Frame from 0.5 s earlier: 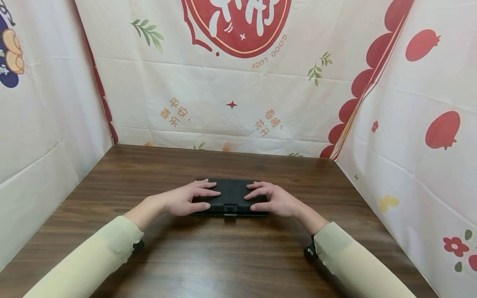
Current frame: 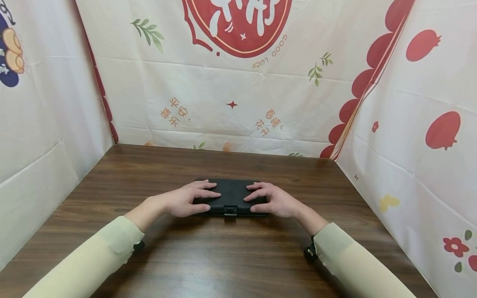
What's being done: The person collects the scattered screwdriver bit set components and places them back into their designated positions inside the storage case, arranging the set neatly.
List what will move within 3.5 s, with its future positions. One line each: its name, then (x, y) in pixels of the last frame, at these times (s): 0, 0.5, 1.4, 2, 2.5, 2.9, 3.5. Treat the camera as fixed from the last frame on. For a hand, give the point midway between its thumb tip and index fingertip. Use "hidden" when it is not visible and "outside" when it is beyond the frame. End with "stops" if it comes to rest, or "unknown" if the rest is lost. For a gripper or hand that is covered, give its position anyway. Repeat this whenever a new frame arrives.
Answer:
right hand: (255, 205) (255, 206) (237, 204) (234, 201) stops

